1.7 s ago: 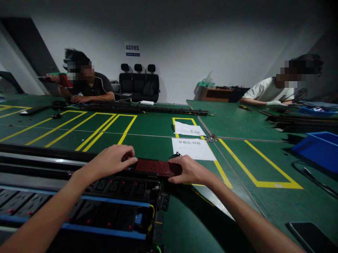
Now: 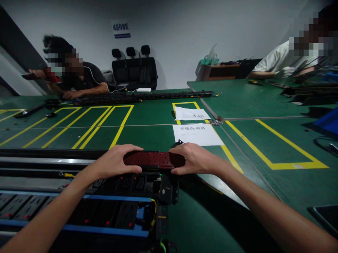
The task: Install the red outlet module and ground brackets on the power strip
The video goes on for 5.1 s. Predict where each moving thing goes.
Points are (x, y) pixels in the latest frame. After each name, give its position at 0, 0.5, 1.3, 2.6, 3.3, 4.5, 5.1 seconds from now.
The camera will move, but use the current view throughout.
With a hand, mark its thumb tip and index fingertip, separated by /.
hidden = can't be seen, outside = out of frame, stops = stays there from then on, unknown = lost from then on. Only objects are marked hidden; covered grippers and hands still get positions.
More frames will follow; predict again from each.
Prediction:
red outlet module: (153, 160) (150, 159) (148, 160) (147, 159) (134, 159) (123, 158) (114, 158)
right hand: (173, 171)/(176, 164) (165, 171)/(169, 165) (170, 168)/(168, 163) (165, 170)/(164, 160) (163, 160)/(161, 161) (162, 160)/(158, 162) (162, 162)/(163, 169)

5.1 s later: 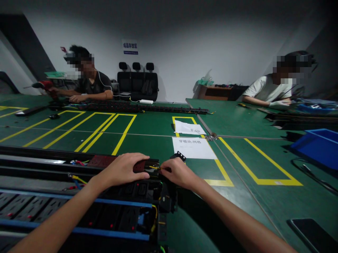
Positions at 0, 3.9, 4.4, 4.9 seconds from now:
red outlet module: (119, 163) (112, 161) stops
left hand: (149, 176)/(150, 159) (162, 184)/(162, 188) (161, 174)/(161, 176) (160, 173)/(159, 176)
right hand: (163, 171)/(163, 177) (169, 240)/(171, 252) (173, 204)/(169, 201) (170, 198)/(169, 203)

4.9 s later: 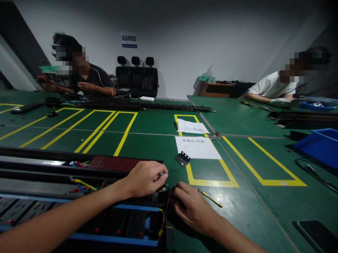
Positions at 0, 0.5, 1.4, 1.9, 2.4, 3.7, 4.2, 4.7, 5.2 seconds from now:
short yellow ground wire: (211, 198) (211, 198) (211, 198) (211, 198) (212, 196) (194, 175) (193, 174) stops
left hand: (166, 175)/(165, 178) (162, 166)/(161, 170) (166, 170)/(163, 172) (170, 170)/(167, 172) (172, 158)/(168, 166) (168, 150)/(165, 160) (168, 151)/(165, 161) (169, 152)/(164, 162) (171, 159)/(165, 164)
right hand: (176, 201)/(175, 205) (176, 199)/(176, 206) (202, 174)/(197, 177) (202, 162)/(202, 167) (208, 188)/(202, 190) (187, 173)/(190, 174) (187, 173)/(189, 175) (186, 173)/(189, 175) (187, 177)/(185, 174)

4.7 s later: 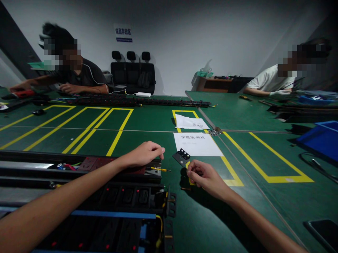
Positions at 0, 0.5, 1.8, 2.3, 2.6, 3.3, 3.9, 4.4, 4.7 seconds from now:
short yellow ground wire: (193, 174) (192, 173) (193, 180) (193, 171) (193, 169) (194, 169) (191, 168) (189, 165) (189, 166)
left hand: (166, 150)/(162, 161) (169, 158)/(163, 164) stops
right hand: (186, 173)/(190, 175) (187, 177)/(185, 174) (187, 188)/(183, 185) (188, 173)/(179, 163) (190, 169)/(179, 163) (191, 171)/(187, 177) (188, 177)/(179, 170) (186, 171)/(188, 181) (186, 171)/(188, 180)

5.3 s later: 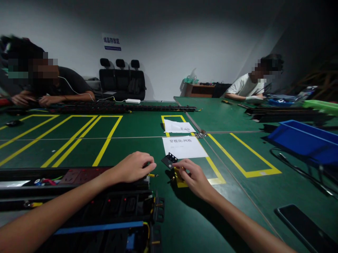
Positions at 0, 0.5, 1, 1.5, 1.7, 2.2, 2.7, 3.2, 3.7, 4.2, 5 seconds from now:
short yellow ground wire: (176, 171) (177, 171) (177, 172) (176, 171) (176, 171) (175, 170) (175, 170) (172, 173) stops
small brass screw: (171, 180) (170, 181) (171, 180) (170, 180) (170, 181) (168, 182) (167, 179) (161, 179) (157, 180) stops
left hand: (156, 165)/(151, 171) (156, 165)/(151, 171) (156, 165)/(150, 171) (156, 165)/(150, 171) (156, 165)/(150, 171) (157, 165)/(151, 171) (156, 165)/(150, 171) (156, 167)/(150, 174) (154, 171)/(149, 177) (153, 172)/(151, 178) (157, 181)/(152, 177)
right hand: (180, 168)/(172, 169) (178, 167)/(176, 165) (178, 172)/(178, 169) (176, 181)/(176, 176) (175, 181)/(175, 178) (175, 181)/(173, 183) (173, 181)/(172, 183) (165, 181)/(163, 184) (162, 183)/(160, 186) (162, 185)/(159, 187) (164, 181)/(160, 183)

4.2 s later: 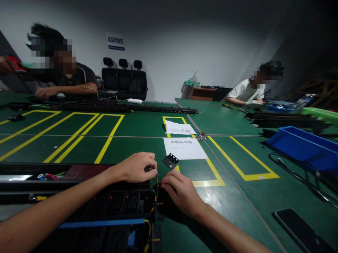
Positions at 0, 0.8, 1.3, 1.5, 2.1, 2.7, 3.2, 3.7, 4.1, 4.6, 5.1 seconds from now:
short yellow ground wire: (170, 175) (171, 173) (170, 175) (176, 175) (179, 172) (176, 177) (176, 177) (177, 178) (175, 179) (174, 180) (171, 178)
small brass screw: (157, 181) (158, 180) (159, 178) (164, 172) (168, 166) (163, 173) (164, 172) (164, 176) (163, 175) (162, 173) (161, 173)
left hand: (155, 171)/(152, 177) (159, 180)/(153, 176) (159, 189)/(153, 176) (160, 180)/(154, 175) (159, 175)/(153, 175) (159, 176)/(163, 172) (159, 174)/(165, 170) (158, 177)/(162, 176) (158, 176)/(161, 175) (159, 178)/(163, 172) (157, 175)/(159, 172)
right hand: (163, 183)/(160, 185) (165, 180)/(161, 182) (164, 178)/(162, 181) (169, 170)/(168, 174) (171, 167)/(170, 171) (169, 174)/(167, 178) (169, 174)/(167, 177) (171, 174)/(168, 176) (170, 175)/(167, 177) (173, 179)/(163, 178) (169, 177)/(163, 175)

